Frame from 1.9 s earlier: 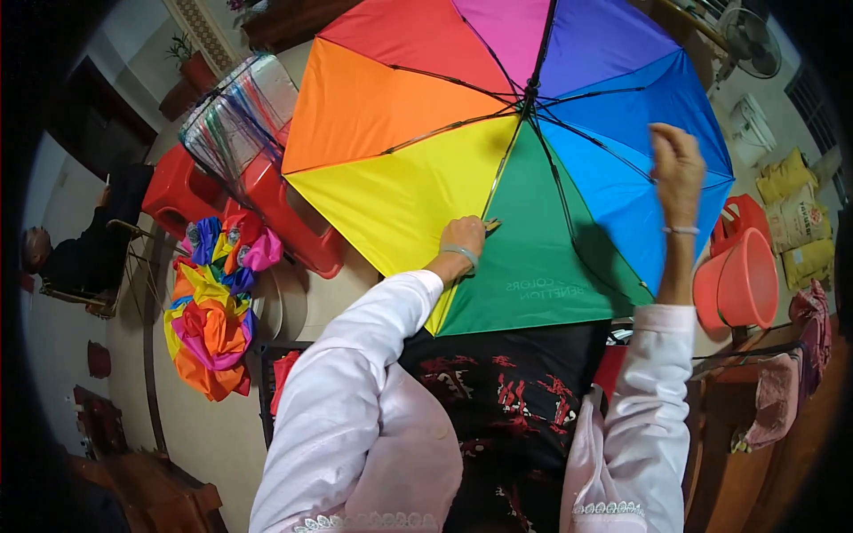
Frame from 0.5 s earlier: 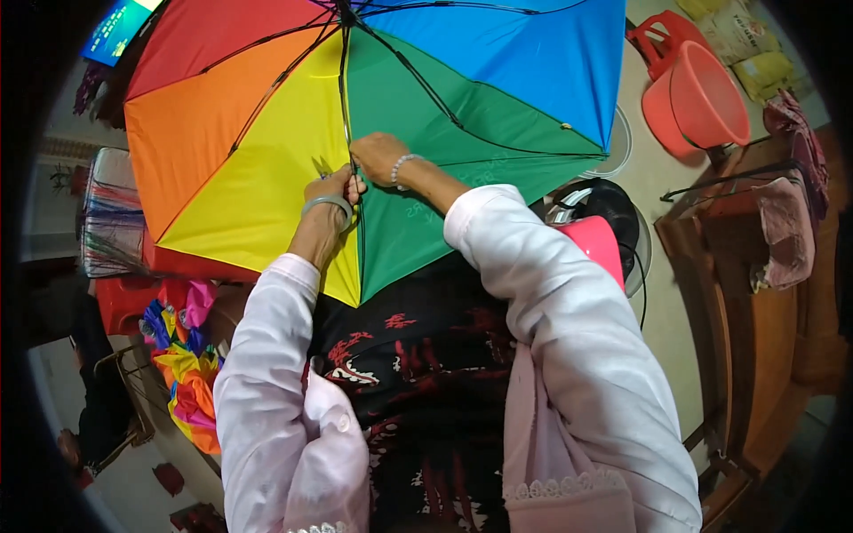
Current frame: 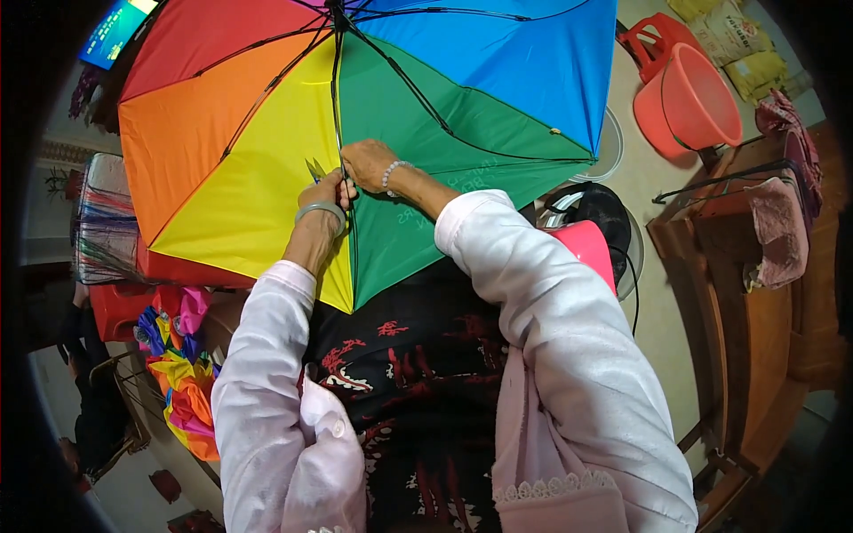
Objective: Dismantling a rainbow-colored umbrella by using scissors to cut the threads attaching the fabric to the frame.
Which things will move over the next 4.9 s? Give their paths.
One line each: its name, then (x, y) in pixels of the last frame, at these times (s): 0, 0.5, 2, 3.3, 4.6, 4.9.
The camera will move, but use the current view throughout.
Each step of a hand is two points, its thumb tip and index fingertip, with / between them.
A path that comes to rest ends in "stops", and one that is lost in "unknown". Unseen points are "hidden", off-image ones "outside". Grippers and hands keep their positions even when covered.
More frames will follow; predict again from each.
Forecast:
rainbow umbrella: (360, 80) (351, 85) (349, 104) (333, 42) (349, 76) (346, 79)
small blue-handled thread scissors: (316, 172) (322, 167) (309, 178) (338, 166) (326, 169) (322, 173)
sewing needle with dark thread: (344, 167) (527, 101) (352, 171) hidden hidden hidden
right hand: (354, 170)/(353, 164) (537, 103)/(549, 110) (360, 169)/(360, 174) (366, 77)/(371, 79) (374, 147)/(374, 146) (369, 167)/(368, 164)

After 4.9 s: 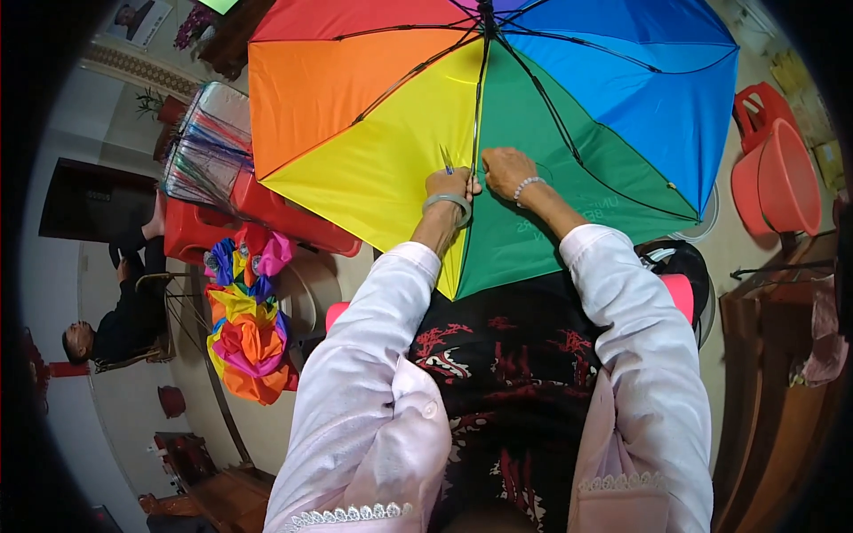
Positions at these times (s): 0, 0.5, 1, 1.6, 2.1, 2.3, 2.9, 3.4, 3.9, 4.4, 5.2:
rainbow umbrella: (488, 83) (477, 74) (487, 53) (492, 78) (490, 87) (491, 90) (492, 92) (499, 59) (488, 45) (481, 47) (507, 52)
small blue-handled thread scissors: (448, 164) (437, 156) (461, 165) (434, 167) (437, 164) (430, 169) (440, 165) (457, 163) (458, 164) (456, 161) (445, 136)
left hand: (467, 171)/(470, 179) (459, 165)/(461, 174) (476, 169)/(483, 178) (453, 169)/(463, 174) (453, 167)/(460, 174) (449, 167)/(455, 173) (456, 166)/(462, 174) (471, 172)/(472, 186) (476, 165)/(476, 180) (476, 165)/(479, 178) (455, 145)/(455, 143)
right hand: (493, 171)/(492, 168) (479, 160)/(479, 159) (489, 165)/(493, 166) (488, 183)/(491, 165) (486, 176)/(485, 165) (489, 173)/(489, 165) (488, 178)/(490, 168) (490, 162)/(493, 168) (490, 164)/(494, 170) (509, 114)/(513, 118) outside

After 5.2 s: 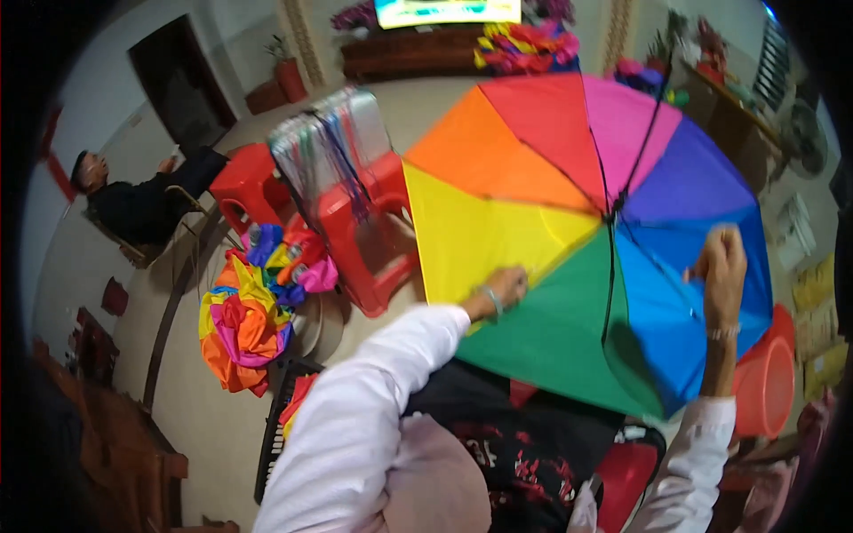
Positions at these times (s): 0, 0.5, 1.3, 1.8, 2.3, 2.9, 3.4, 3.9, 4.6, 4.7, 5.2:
rainbow umbrella: (597, 233) (597, 238) (585, 240) (586, 242) (590, 212) (590, 211) (588, 208) (577, 217) (583, 231) stops
small blue-handled thread scissors: (518, 274) (520, 259) (507, 252) (516, 257) (520, 258) (526, 259) (515, 253) (505, 240) (526, 263) (525, 264) (522, 248)
sewing needle with dark thread: hidden hidden (517, 279) (649, 262) hidden hidden hidden (576, 212) (668, 240) stops
left hand: (520, 286)/(521, 283) (523, 273)/(523, 269) (516, 264)/(513, 269) (519, 271)/(508, 272) (523, 278)/(520, 277) (533, 269)/(527, 276) (527, 262)/(525, 270) (520, 250)/(515, 262) (527, 270)/(522, 273) (526, 270)/(523, 271) (527, 257)/(523, 262)
right hand: (714, 234)/(709, 244) (693, 193)/(689, 197) (525, 279)/(525, 280) (652, 258)/(655, 261) (695, 252)/(696, 255) (646, 206)/(647, 210) (528, 288)/(525, 283) (591, 204)/(584, 214) (675, 228)/(670, 231) stops

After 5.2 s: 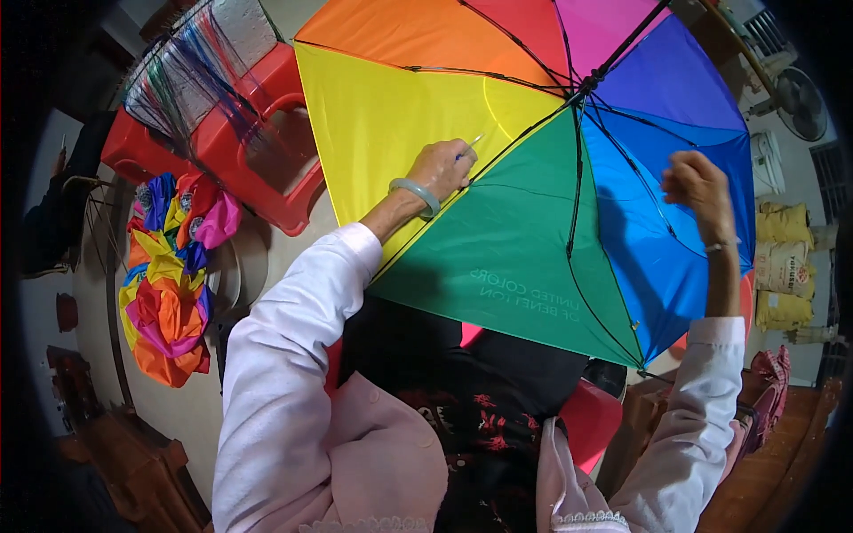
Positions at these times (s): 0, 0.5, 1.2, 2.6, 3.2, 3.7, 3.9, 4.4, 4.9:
rainbow umbrella: (546, 136) (545, 133) (549, 132) (546, 137) (545, 136) (559, 153) (554, 143) (556, 134) (554, 156)
small blue-handled thread scissors: (467, 149) (463, 162) (470, 188) (467, 191) (469, 185) (436, 202) (380, 125) (440, 166) (477, 196)
sewing needle with dark thread: (665, 173) (480, 182) (480, 184) (476, 187) (486, 180) hidden hidden hidden hidden
left hand: (473, 162)/(468, 166) (453, 175)/(446, 172) (453, 182)/(443, 188) (449, 184)/(439, 188) (453, 184)/(441, 186) (419, 212)/(412, 195) (371, 128)/(363, 128) (432, 188)/(421, 192) (463, 218)/(455, 212)
right hand: (676, 160)/(669, 160) (486, 190)/(493, 186) (485, 188)/(490, 188) (484, 191)/(489, 190) (495, 188)/(500, 186) (811, 234)/(808, 226) (831, 318)/(832, 315) (719, 283)/(713, 288) (710, 295)/(715, 288)

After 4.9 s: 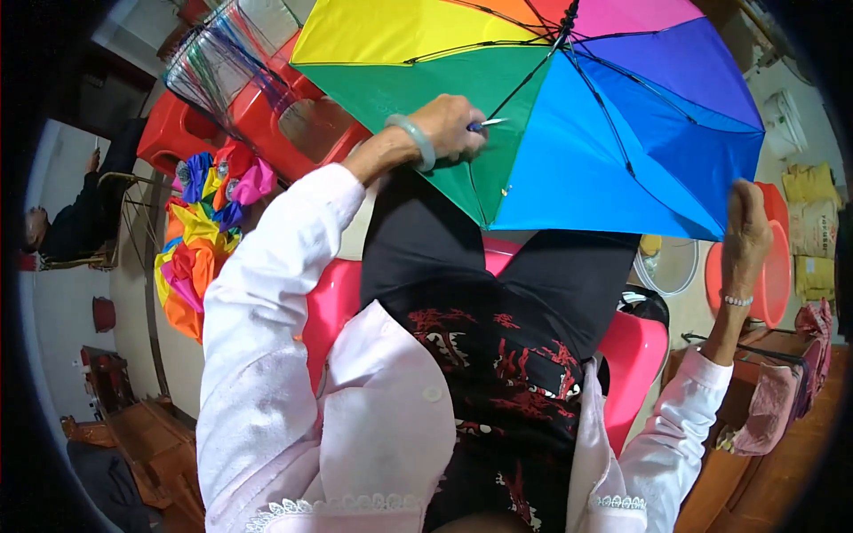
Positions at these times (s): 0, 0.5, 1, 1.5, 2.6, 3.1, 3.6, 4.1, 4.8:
rainbow umbrella: (546, 80) (549, 53) (549, 46) (537, 85) (545, 121) (540, 132) (554, 114) (560, 84) (577, 79)
small blue-handled thread scissors: (484, 125) (456, 230) (435, 218) (400, 215) (426, 242) (423, 237) (433, 231) (499, 174) (557, 258)
left hand: (473, 146)/(466, 144) (449, 227)/(457, 218) (430, 217)/(440, 205) (403, 212)/(408, 201) (438, 245)/(449, 233) (431, 244)/(447, 232) (433, 236)/(447, 231) (498, 187)/(486, 177) (540, 262)/(547, 252)
right hand: (729, 192)/(733, 184) (483, 197)/(487, 193) (457, 199)/(462, 195) (512, 199)/(512, 191) (512, 190)/(509, 181) (515, 183)/(514, 174) (680, 130)/(677, 119) (770, 228)/(765, 225) (636, 222)/(634, 213)

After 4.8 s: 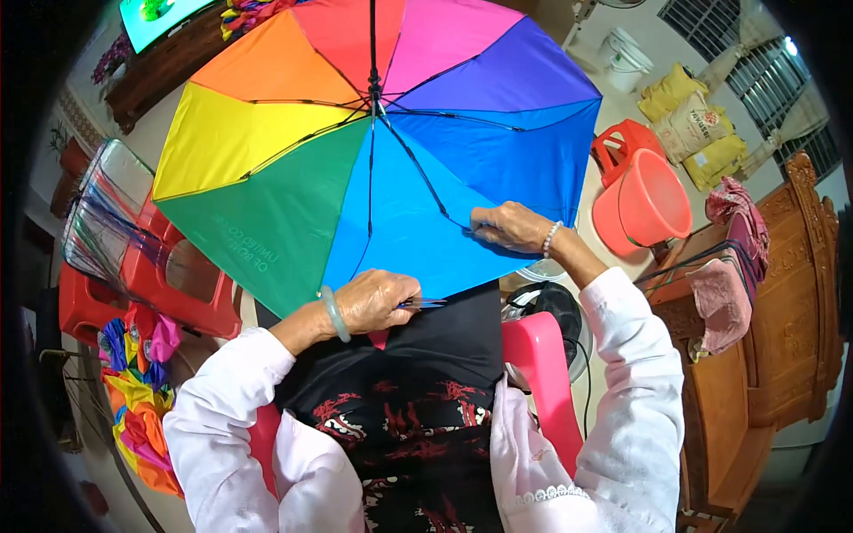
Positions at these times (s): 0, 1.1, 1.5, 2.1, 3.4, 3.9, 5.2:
rainbow umbrella: (377, 140) (373, 169) (365, 150) (359, 127) (368, 139) (358, 168) (355, 181)
small blue-handled thread scissors: (421, 304) (371, 326) (357, 275) (346, 223) (347, 245) (321, 238) (316, 242)
left hand: (407, 314)/(410, 303) (382, 330)/(375, 329) (366, 254)/(343, 249) (343, 232)/(334, 233) (355, 251)/(355, 254) (335, 244)/(339, 252) (336, 241)/(339, 250)
right hand: (485, 234)/(480, 227) (536, 201)/(537, 198) (529, 213)/(532, 211) (531, 211)/(533, 212) (383, 211)/(388, 218) (365, 225)/(365, 226) (348, 236)/(351, 240)

